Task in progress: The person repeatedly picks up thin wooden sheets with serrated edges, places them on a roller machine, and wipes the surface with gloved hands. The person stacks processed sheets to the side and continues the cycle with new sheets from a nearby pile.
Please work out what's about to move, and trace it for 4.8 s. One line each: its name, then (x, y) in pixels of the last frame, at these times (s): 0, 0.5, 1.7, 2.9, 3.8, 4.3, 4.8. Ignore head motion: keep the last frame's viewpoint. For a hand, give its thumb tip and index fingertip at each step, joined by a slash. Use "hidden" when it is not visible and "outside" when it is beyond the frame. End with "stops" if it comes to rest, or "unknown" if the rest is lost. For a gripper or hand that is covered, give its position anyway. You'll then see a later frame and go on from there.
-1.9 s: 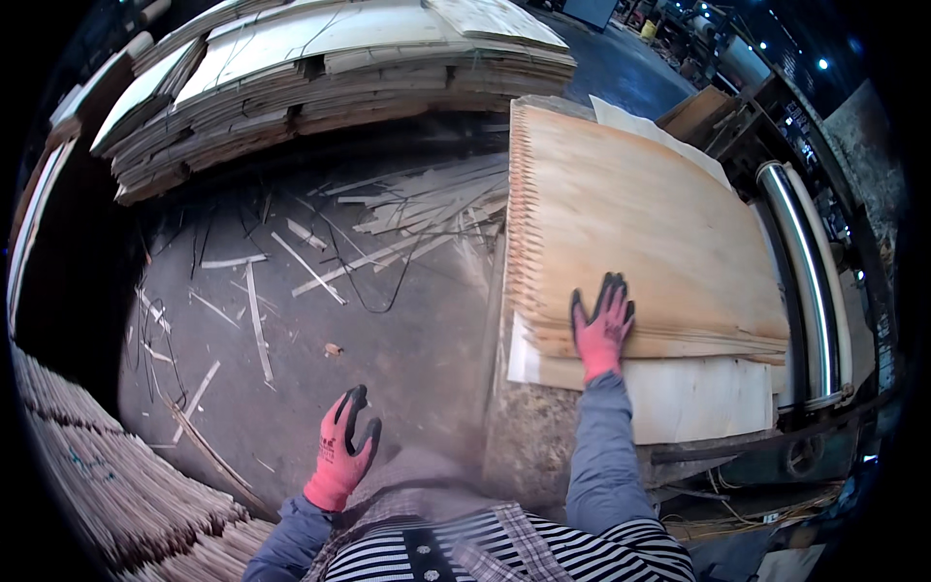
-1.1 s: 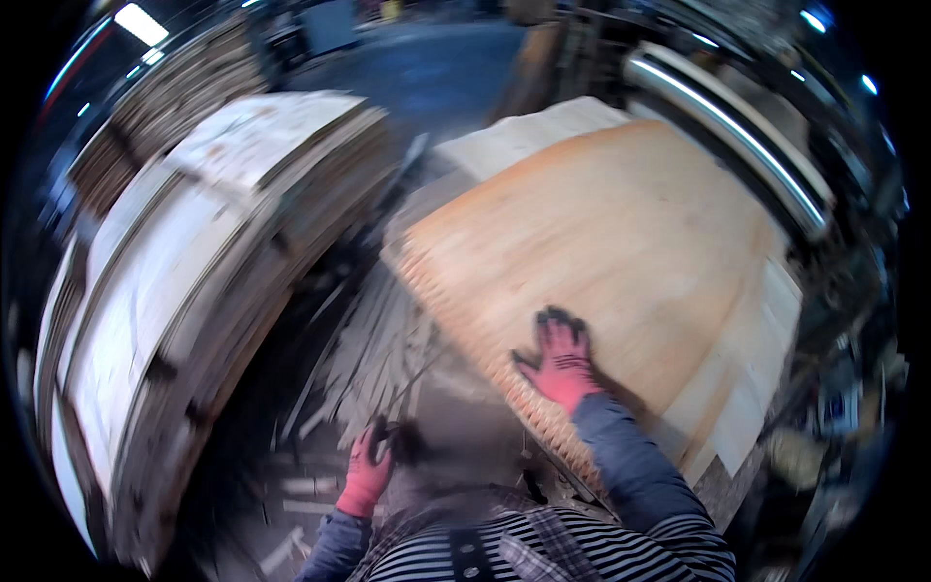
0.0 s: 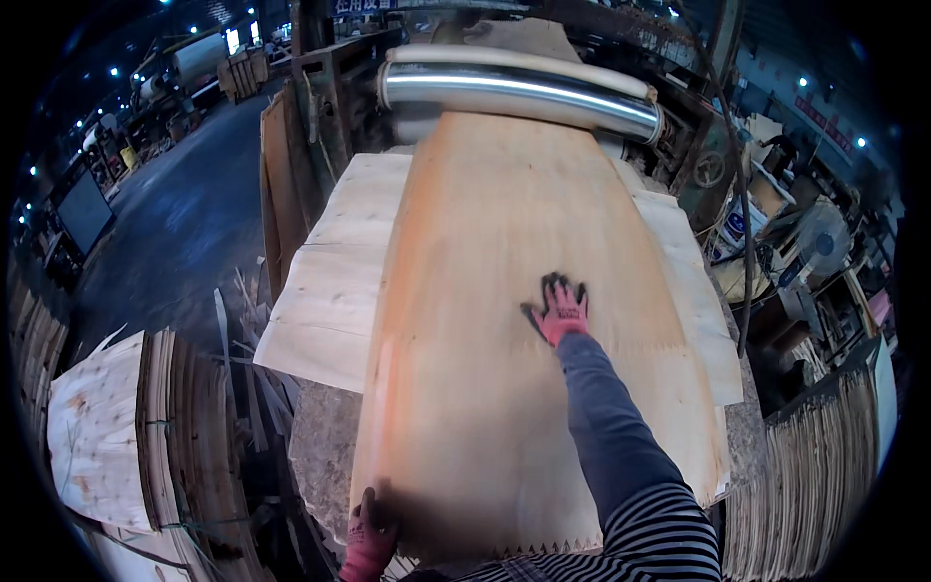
tan serrated veneer sheet: (521, 211) (468, 161) hidden hidden hidden hidden hidden
tan serrated veneer sheet: (502, 436) (511, 351) (505, 240) (392, 209) hidden hidden hidden
tan serrated veneer sheet: hidden hidden (510, 458) (455, 403) (460, 210) (460, 210) hidden
pale serrated veneer sheet: hidden hidden hidden hidden (520, 377) (524, 375) (484, 301)
left hand: (395, 521)/(372, 493) (408, 497)/(403, 472) (408, 513)/(389, 486) (426, 531)/(427, 497) (403, 496)/(387, 471) (473, 499)/(467, 464) (420, 475)/(401, 446)
right hand: (533, 311)/(553, 282) (519, 520)/(544, 479) (505, 346)/(532, 319) (599, 561)/(621, 527) (524, 389)/(532, 359) (564, 553)/(580, 532) (588, 462)/(602, 433)

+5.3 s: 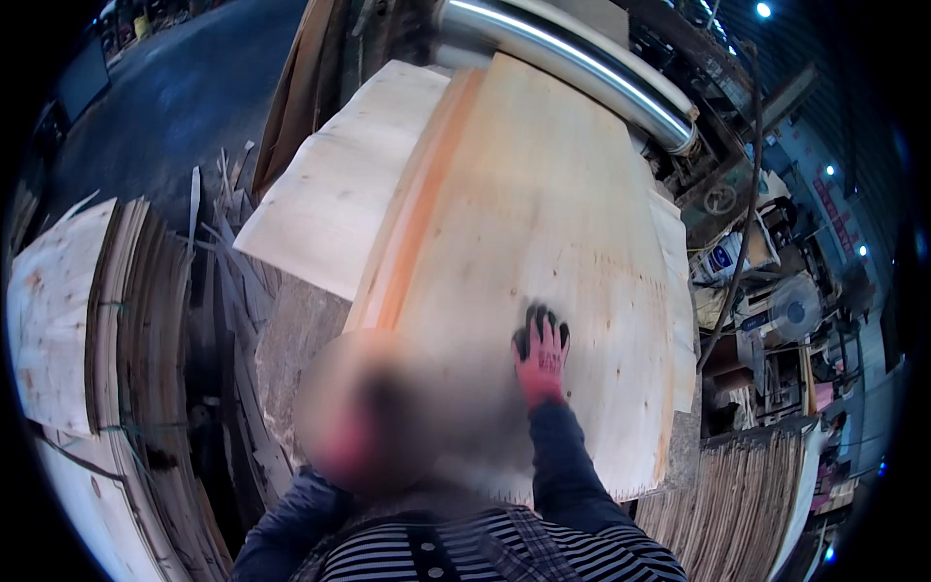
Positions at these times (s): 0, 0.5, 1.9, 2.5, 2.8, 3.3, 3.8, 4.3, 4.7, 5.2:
pale serrated veneer sheet: (524, 349) (573, 307) (565, 152) hidden hidden hidden hidden hidden hidden hidden
knotty tan serrated veneer sheet: hidden (419, 316) (519, 341) (510, 361) (535, 299) (614, 171) (614, 171) hidden hidden hidden
whitish serrated veneer sheet: hidden hidden hidden hidden hidden (552, 347) (552, 347) (545, 383) (574, 262) (593, 176)
left hand: (387, 399)/(373, 368) (498, 451)/(491, 379) (374, 425)/(361, 392) (444, 453)/(433, 416) (392, 436)/(383, 400) (382, 421)/(375, 394) (353, 419)/(335, 384) (404, 432)/(404, 378) (405, 452)/(389, 409) (385, 424)/(372, 391)
right hand: (518, 344)/(535, 319) (505, 506)/(525, 487) (491, 443)/(529, 418) (489, 508)/(512, 488) (561, 465)/(587, 446) (544, 298)/(570, 275) (460, 436)/(498, 410) (526, 515)/(554, 494) (542, 413)/(554, 384) (550, 318)/(576, 298)

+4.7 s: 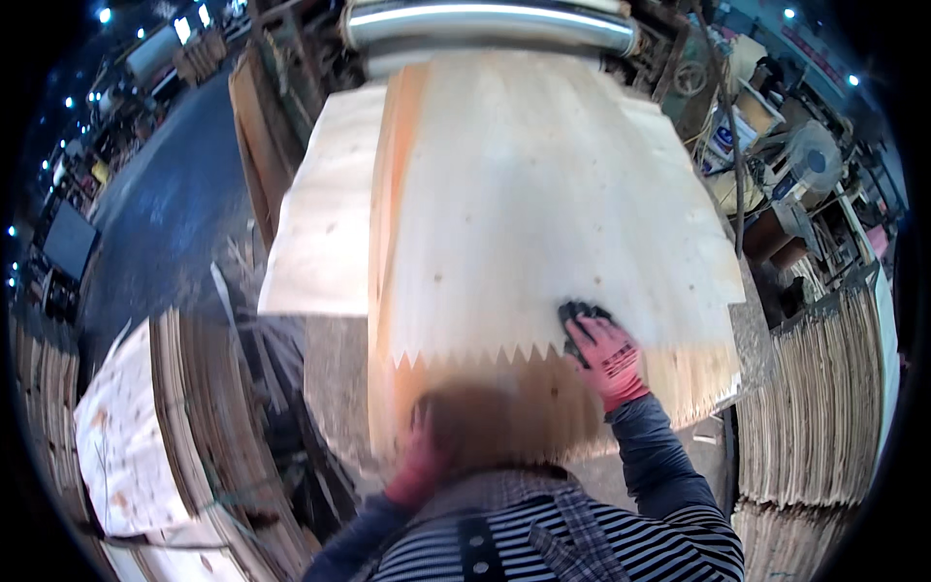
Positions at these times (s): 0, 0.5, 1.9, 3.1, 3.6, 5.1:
whitish serrated veneer sheet: (531, 196) (538, 110) hidden hidden hidden hidden
tan serrated veneer sheet: (531, 400) (531, 400) (526, 220) (508, 61) hidden hidden
knotty tan serrated veneer sheet: hidden hidden (528, 437) (520, 262) (495, 316) (441, 119)
orange serrated veneer sheet: hidden hidden hidden hidden (371, 288) (420, 373)
left hand: (459, 434)/(431, 398) (433, 414)/(413, 388) (418, 403)/(420, 381) (372, 408)/(360, 386) (434, 438)/(446, 403) (372, 399)/(383, 376)
right hand: (569, 354)/(569, 321) (557, 259)/(575, 231) (609, 398)/(617, 361) (504, 440)/(530, 395) (621, 475)/(641, 453) (533, 473)/(547, 429)

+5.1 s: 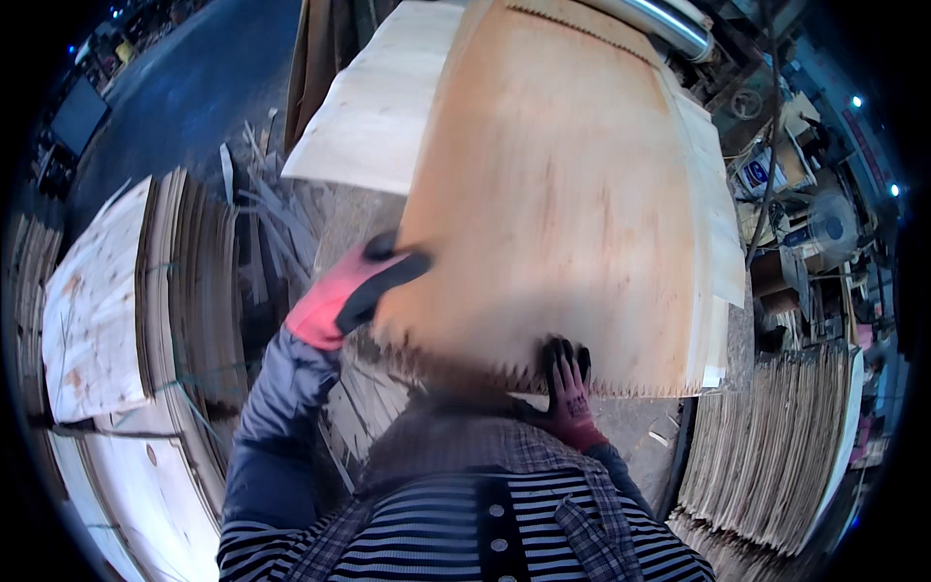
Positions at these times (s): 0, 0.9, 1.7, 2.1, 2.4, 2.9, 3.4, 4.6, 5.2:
orange serrated veneer sheet: (553, 196) (662, 67) outside outside hidden hidden hidden hidden hidden
pale serrated veneer sheet: hidden (565, 280) (602, 177) (593, 171) (585, 166) (601, 160) (600, 70) outside hidden
tan serrated veneer sheet: hidden hidden hidden hidden hidden (496, 152) (496, 152) (612, 147) (617, 55)
left hand: (426, 256)/(436, 241) (419, 325)/(400, 296) (467, 281)/(468, 267) (447, 320)/(435, 282) (446, 318)/(427, 278) (490, 344)/(484, 281) (455, 328)/(431, 282) (429, 291)/(441, 269) (432, 338)/(406, 288)
right hand: (532, 400)/(558, 356) (618, 214)/(627, 192) (553, 401)/(580, 363) (562, 386)/(580, 352) (650, 364)/(670, 336) (625, 394)/(653, 369) (589, 223)/(599, 196) (602, 418)/(623, 391) (574, 186)/(584, 162)

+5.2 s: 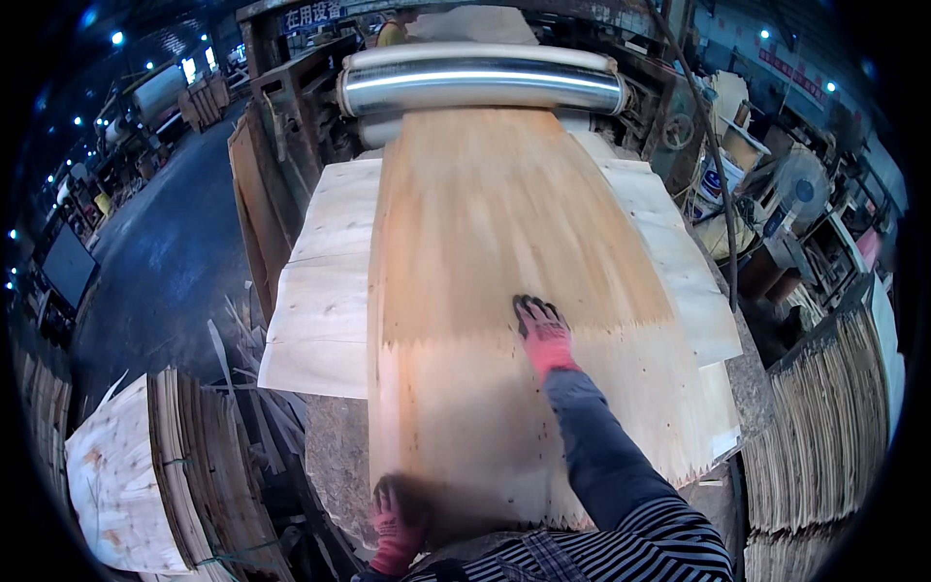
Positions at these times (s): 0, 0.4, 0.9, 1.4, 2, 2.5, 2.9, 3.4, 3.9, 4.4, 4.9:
tan serrated veneer sheet: (502, 211) (494, 165) (494, 165) hidden hidden hidden hidden hidden hidden hidden hidden
cream serrated veneer sheet: (509, 415) (509, 415) (517, 346) (519, 392) (525, 208) (481, 168) (481, 168) hidden hidden hidden hidden
pinkish serrated veneer sheet: hidden hidden hidden (386, 398) (386, 398) (529, 355) (486, 430) (510, 273) (532, 314) (578, 398) (578, 398)
left hand: (426, 512)/(390, 479) (409, 487)/(377, 457) (394, 463)/(368, 441) (432, 501)/(444, 482) (397, 488)/(370, 467) (445, 476)/(452, 458) (460, 561)/(474, 525) (417, 489)/(378, 468) (346, 494)/(350, 480) (490, 546)/(497, 529) outside
right hand: (520, 336)/(522, 308) (533, 441)/(549, 406) (506, 532)/(522, 492) (611, 520)/(622, 496) (538, 333)/(540, 304) (559, 518)/(563, 477) (595, 547)/(602, 522) (536, 437)/(536, 406) (533, 514)/(530, 488) outside unknown

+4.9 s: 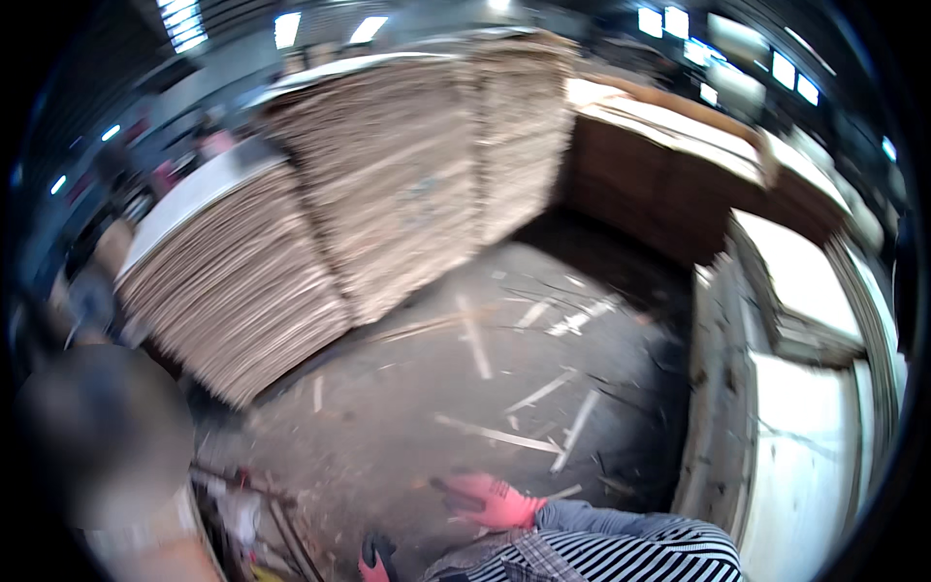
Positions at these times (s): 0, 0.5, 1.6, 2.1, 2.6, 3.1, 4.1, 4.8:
left hand: (378, 536)/(376, 524) (500, 332)/(500, 332) (659, 180)/(660, 186) (750, 160)/(754, 165) (775, 154)/(773, 155) stops
right hand: (456, 515)/(444, 485) (600, 329)/(606, 309) (726, 173)/(733, 158) (770, 180)/(781, 170) (781, 170)/(788, 164) (783, 169)/(790, 162) (783, 164)/(789, 161) (791, 157)/(797, 155)

